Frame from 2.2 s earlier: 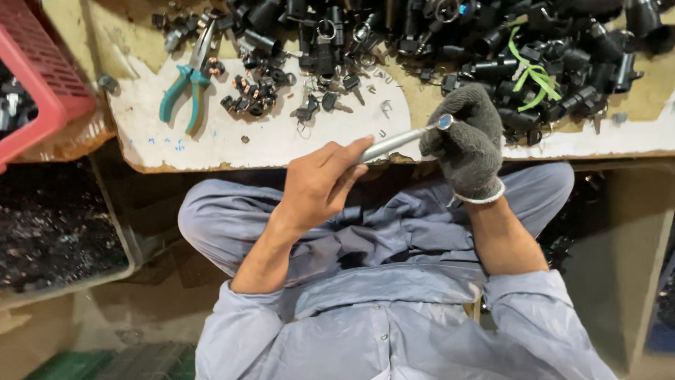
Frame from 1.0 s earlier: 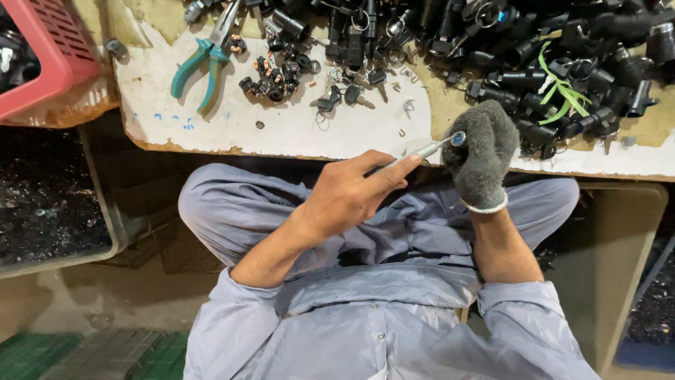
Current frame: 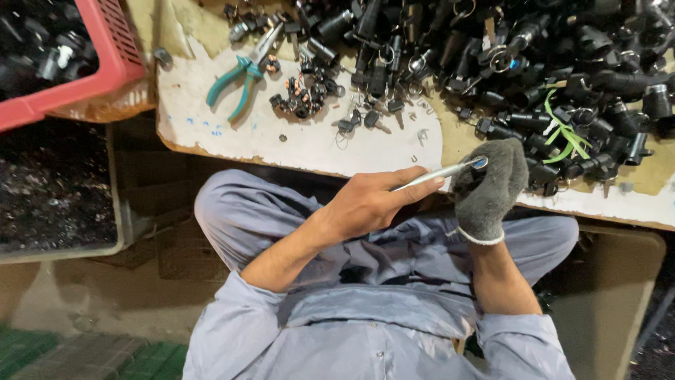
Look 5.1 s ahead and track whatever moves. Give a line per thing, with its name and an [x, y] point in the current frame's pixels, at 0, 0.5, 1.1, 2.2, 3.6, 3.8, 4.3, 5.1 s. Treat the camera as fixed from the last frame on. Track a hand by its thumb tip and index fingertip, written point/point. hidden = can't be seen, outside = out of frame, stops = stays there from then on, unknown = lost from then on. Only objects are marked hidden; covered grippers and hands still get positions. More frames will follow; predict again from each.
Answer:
silver pick tool: [430, 176] [423, 178] [429, 181] [437, 189] [451, 192] [445, 198] [439, 189] [435, 196]
black ignition lock barrel: [478, 166] [460, 170] [464, 169] [468, 189] hidden [481, 185] [467, 183] [475, 182]
left hand: [408, 194]/[441, 181] [400, 203]/[424, 187] [409, 207]/[433, 186] [413, 212]/[433, 188] [431, 215]/[445, 193] [431, 217]/[444, 194] [421, 211]/[437, 187] [425, 211]/[434, 192]
right hand: [499, 146]/[482, 156] [476, 153]/[465, 159] [477, 157]/[455, 164] [441, 191]/[444, 185] [475, 152]/[476, 165] [455, 158]/[473, 168] [444, 163]/[455, 169] [452, 153]/[464, 167]

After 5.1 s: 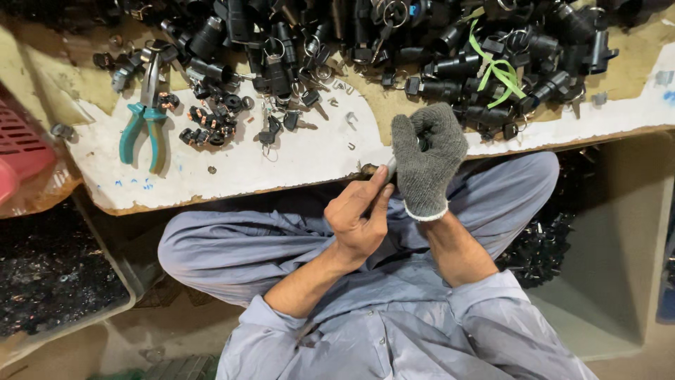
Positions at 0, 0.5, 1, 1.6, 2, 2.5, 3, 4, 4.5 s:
silver pick tool: [389, 169] [346, 134] [314, 118] [370, 150] [382, 139] [395, 128] [403, 129] [414, 146] [418, 148]
black ignition lock barrel: [423, 142] [415, 132] [419, 119] [409, 125] [409, 122] [414, 116] [427, 114] [444, 121] [445, 121]
left hand: [386, 187]/[385, 167] [349, 162]/[347, 134] [310, 156]/[311, 128] [362, 181]/[363, 153] [380, 168]/[377, 141] [390, 163]/[389, 130] [391, 170]/[400, 135] [398, 188]/[410, 142] [416, 187]/[417, 142]
right hand: [390, 119]/[407, 131] [392, 130]/[410, 94] [392, 125]/[402, 91] [393, 123]/[402, 98] [398, 119]/[405, 95] [408, 116]/[415, 89] [420, 135]/[428, 96] [472, 102]/[441, 99] [467, 108]/[443, 102]

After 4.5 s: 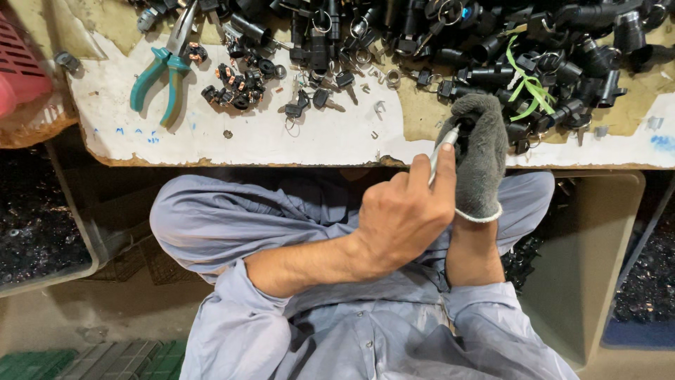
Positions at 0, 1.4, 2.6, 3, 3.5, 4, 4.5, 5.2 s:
silver pick tool: [443, 148] [344, 102] [347, 105] [344, 109] [349, 105] [363, 88] [366, 84] [370, 87]
black ignition lock barrel: [463, 130] [537, 143] outside [411, 178] [420, 124] [404, 141] hidden hidden
left hand: [433, 185]/[444, 142] [347, 115]/[341, 85] [349, 114]/[346, 87] [347, 117]/[344, 91] [355, 113]/[349, 89] [364, 108]/[356, 81] [367, 108]/[360, 81] [369, 110]/[361, 84]
right hand: [487, 120]/[464, 111] [542, 140]/[528, 122] outside [387, 198]/[384, 175] [401, 128]/[415, 100] [394, 155]/[388, 116] [314, 244]/[291, 227] [381, 4]/outside

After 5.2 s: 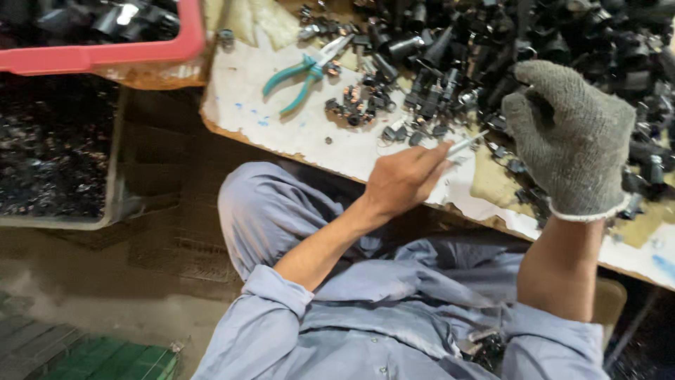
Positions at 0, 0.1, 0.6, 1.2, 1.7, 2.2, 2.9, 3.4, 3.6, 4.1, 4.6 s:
silver pick tool: [456, 149] [452, 147] [436, 150] [436, 154] [438, 155] [436, 156] [442, 145] [444, 137] [439, 155] [450, 157] [450, 157]
black ignition lock barrel: hidden hidden hidden [544, 139] [590, 155] [563, 187] [521, 192] [513, 175] [481, 185] [473, 188] [474, 198]
left hand: [447, 166]/[449, 144] [445, 164]/[448, 142] [435, 160]/[434, 138] [432, 163]/[435, 143] [434, 165]/[438, 144] [432, 166]/[436, 146] [429, 161]/[436, 141] [425, 159]/[436, 139] [440, 185]/[448, 160] [438, 189]/[449, 174] [440, 199]/[456, 185]
right hand: [519, 96]/[528, 74] [527, 104]/[540, 87] [533, 129]/[567, 108] [534, 128]/[552, 121] [558, 144]/[604, 130] [523, 153]/[547, 156] [492, 173]/[516, 161] [491, 176]/[499, 160] [461, 188]/[473, 165] [448, 192]/[457, 171] [458, 195]/[475, 186]

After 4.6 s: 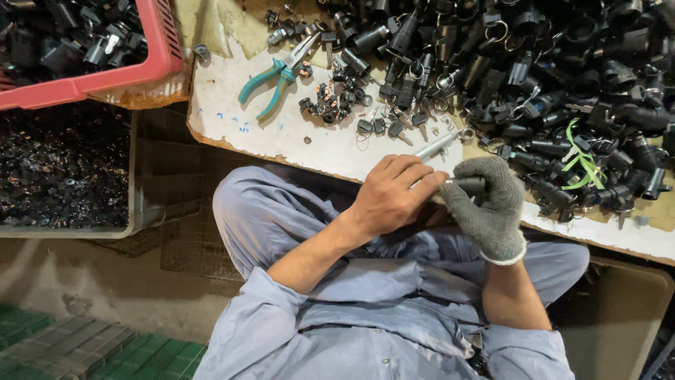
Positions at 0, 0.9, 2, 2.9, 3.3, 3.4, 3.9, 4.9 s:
silver pick tool: [435, 147] [436, 154] [448, 177] [443, 179] [444, 177] [445, 177] [434, 181] [449, 185]
black ignition lock barrel: [467, 186] [497, 168] [497, 167] [494, 164] [492, 164] [489, 164] [471, 180] [492, 179]
left hand: [429, 189]/[443, 173] [419, 171]/[425, 148] [412, 198]/[438, 177] [407, 200]/[436, 185] [406, 201]/[435, 185] [405, 201]/[434, 185] [405, 199]/[425, 179] [421, 202]/[441, 185]
right hand: [451, 184]/[467, 173] [514, 150]/[501, 155] [518, 143]/[501, 159] [518, 145]/[499, 156] [513, 145]/[495, 154] [515, 146]/[496, 154] [482, 159]/[481, 163] [476, 163]/[474, 170]

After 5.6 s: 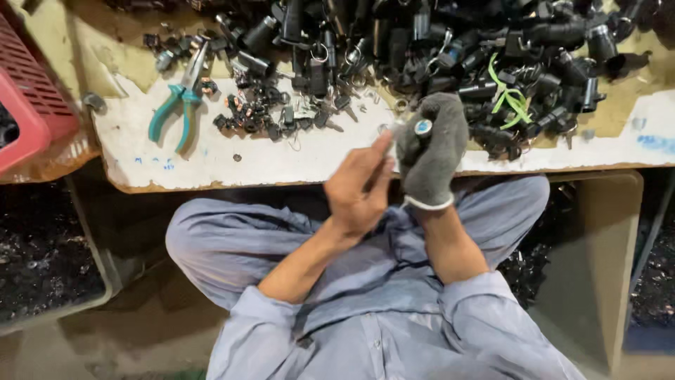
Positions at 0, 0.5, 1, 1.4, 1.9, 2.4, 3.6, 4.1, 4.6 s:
silver pick tool: [388, 137] [405, 158] [393, 165] [411, 158] [416, 163] [416, 170] [355, 153] [399, 154] [409, 154]
black ignition lock barrel: [422, 131] [431, 143] [420, 151] [432, 140] [437, 143] [434, 144] [426, 129] [423, 134] [426, 137]
left hand: [390, 158]/[386, 133] [387, 188]/[394, 161] [382, 194]/[390, 167] [405, 182]/[406, 157] [413, 185]/[409, 164] [415, 188]/[411, 167] [356, 161]/[350, 139] [394, 181]/[390, 159] [408, 176]/[400, 157]
right hand: [450, 109]/[426, 120] [455, 110]/[440, 130] [432, 121]/[424, 134] [458, 111]/[437, 126] [464, 119]/[446, 128] [451, 123]/[448, 122] [405, 121]/[420, 105] [421, 122]/[420, 108] [422, 127]/[424, 110]

